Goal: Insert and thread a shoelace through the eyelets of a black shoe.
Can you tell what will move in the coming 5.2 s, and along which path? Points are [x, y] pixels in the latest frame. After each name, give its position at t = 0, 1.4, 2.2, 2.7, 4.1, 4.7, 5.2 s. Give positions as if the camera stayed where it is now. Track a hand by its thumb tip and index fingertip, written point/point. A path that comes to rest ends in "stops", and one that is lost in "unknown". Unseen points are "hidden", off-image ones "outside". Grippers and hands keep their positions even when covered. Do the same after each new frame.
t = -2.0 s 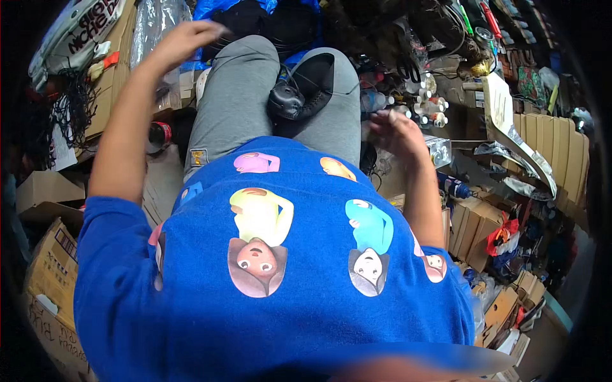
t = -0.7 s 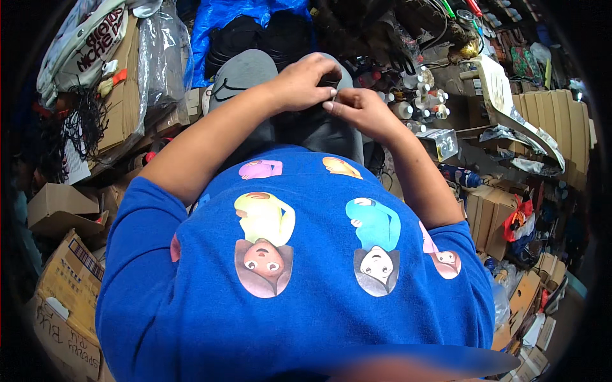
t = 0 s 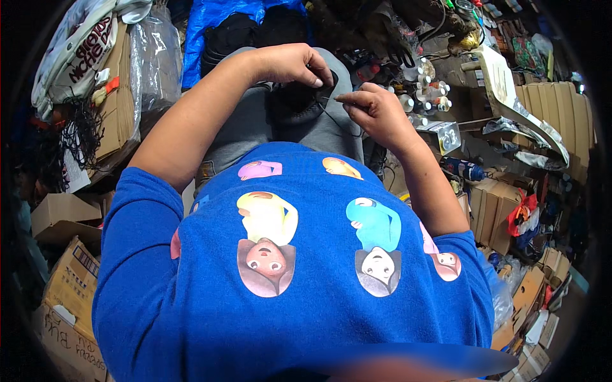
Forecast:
black shoelace: [327, 109] [311, 91] [299, 93] [314, 95] [325, 103] stops
left hand: [318, 89]/[329, 85] [281, 67]/[275, 61] [264, 114]/[269, 102] [283, 94]/[290, 88] [300, 95]/[312, 91] [313, 101]/[315, 92] [298, 98]/[300, 93]
right hand: [351, 110]/[342, 101] [336, 108]/[331, 98] [338, 122]/[324, 100] [345, 118]/[330, 101] [343, 108]/[329, 99] [330, 105]/[329, 96] [342, 111]/[346, 106]

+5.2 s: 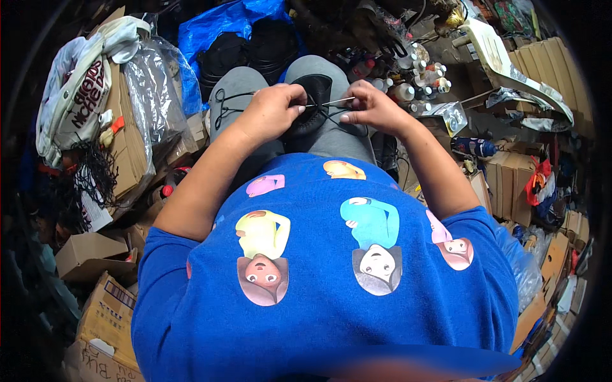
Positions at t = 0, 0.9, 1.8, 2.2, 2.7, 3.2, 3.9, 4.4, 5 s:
black shoelace: [323, 108] [322, 111] [299, 107] [330, 106] [325, 111] [325, 111] [318, 106] [319, 114] [307, 103]
left hand: [301, 109]/[302, 103] [213, 113]/[217, 109] [69, 110]/[65, 103] [316, 105]/[318, 82] [312, 111]/[321, 99] [310, 111]/[325, 101] [314, 104]/[325, 87] [283, 108]/[285, 99] [243, 48]/[239, 74]
right hand: [345, 114]/[348, 108] [370, 103]/[373, 102] [454, 157]/[453, 149] [348, 105]/[340, 96] [338, 117]/[333, 109] [337, 115]/[332, 108] [330, 111]/[327, 105] [338, 118]/[341, 110] [381, 74]/[380, 99]

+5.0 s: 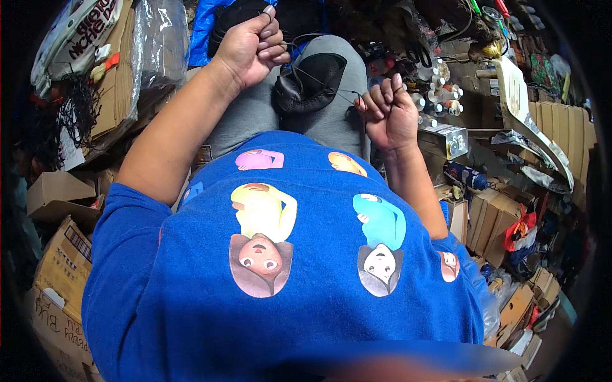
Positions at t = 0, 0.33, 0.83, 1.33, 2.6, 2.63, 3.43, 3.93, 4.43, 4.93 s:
black leather shoe: [309, 83] [309, 83] [326, 86] [317, 87] [315, 85] [314, 84] [312, 85] [314, 85] stops
black shoelace: [316, 81] [299, 75] [226, 82] [342, 92] [335, 94] [334, 93] [336, 92] [327, 89] stops
left hand: [265, 7]/[252, 32] [232, 17]/[242, 28] [313, 122]/[310, 99] [320, 76]/[324, 64] [320, 78]/[340, 78] [322, 78]/[341, 78] [330, 83]/[342, 78] [296, 68]/[316, 63] [298, 80]/[312, 76] [300, 82]/[316, 80]
right hand: [403, 75]/[394, 100] [415, 100]/[403, 109] [333, 77]/[342, 74] [346, 73]/[353, 71] [358, 101]/[351, 92] [357, 101]/[350, 92] [354, 103]/[346, 93] [350, 109]/[341, 93] [357, 103]/[342, 88] [359, 102]/[342, 90]

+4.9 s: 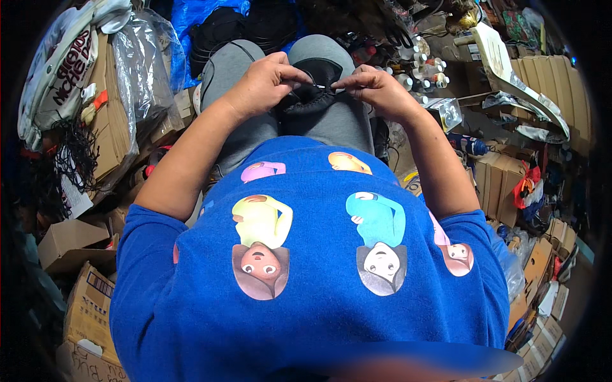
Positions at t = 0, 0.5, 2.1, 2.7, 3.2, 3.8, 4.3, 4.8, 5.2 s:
black shoelace: [323, 89] [325, 89] [316, 89] [316, 94] [304, 85] [328, 91] stops
left hand: [294, 87]/[309, 82] [301, 91]/[313, 83] [260, 90]/[270, 85] [232, 102]/[233, 100] [128, 64]/[127, 41] [316, 88]/[319, 79] [314, 91]/[329, 84] [313, 92]/[329, 86] [311, 80]/[313, 58]
right hand: [353, 96]/[335, 87] [344, 97]/[335, 84] [363, 91]/[357, 89] [366, 97]/[359, 96] [435, 129]/[431, 115] [344, 94]/[340, 87] [343, 103]/[337, 94] [355, 94]/[338, 94] [336, 89]/[333, 89]

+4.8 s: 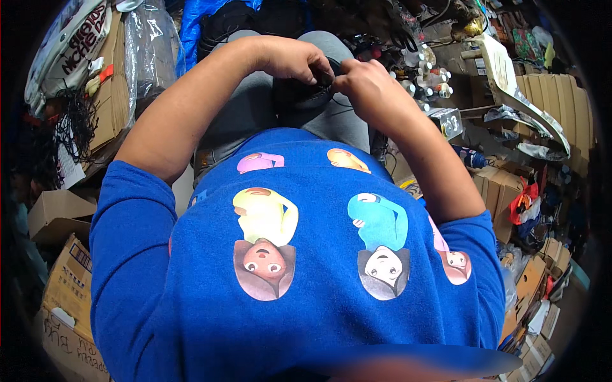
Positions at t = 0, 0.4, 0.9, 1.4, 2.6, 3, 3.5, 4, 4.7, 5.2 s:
black shoelace: [325, 87] [323, 84] [322, 71] [297, 77] [336, 94] [333, 87] [327, 86] [328, 82] [312, 79] [319, 81]
left hand: [312, 84]/[328, 80] [311, 73]/[314, 51] [276, 22]/[287, 33] [236, 39]/[235, 39] [332, 77]/[329, 66] [319, 73]/[329, 67] [318, 73]/[331, 70] [319, 75]/[333, 70] [282, 83]/[295, 75] [294, 78]/[307, 72]
right hand: [353, 89]/[336, 87] [334, 83]/[332, 83] [391, 48]/[371, 51] [391, 97]/[381, 91] [341, 98]/[353, 107] [357, 93]/[349, 81] [349, 91]/[339, 81] [345, 88]/[334, 81] [343, 103]/[331, 85] [347, 87]/[333, 81]

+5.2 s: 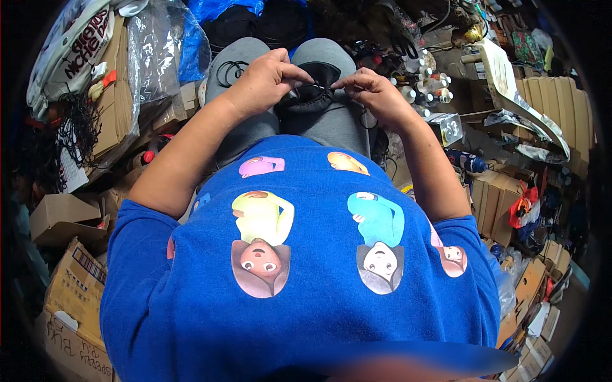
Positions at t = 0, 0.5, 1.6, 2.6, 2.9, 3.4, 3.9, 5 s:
black shoelace: [321, 89] [324, 90] [323, 92] [328, 91] [314, 89] [241, 75] [305, 83] [329, 96]
left hand: [297, 85]/[310, 80] [302, 83]/[317, 80] [315, 91]/[317, 86] [306, 86]/[308, 80] [265, 88]/[278, 84] [320, 109]/[311, 135] unknown
right hand: [349, 95]/[335, 88] [348, 98]/[335, 90] [331, 96]/[333, 92] [352, 91]/[350, 87] [353, 96]/[346, 95] [330, 73]/[314, 82] [467, 166]/[468, 163] [344, 107]/[337, 97]

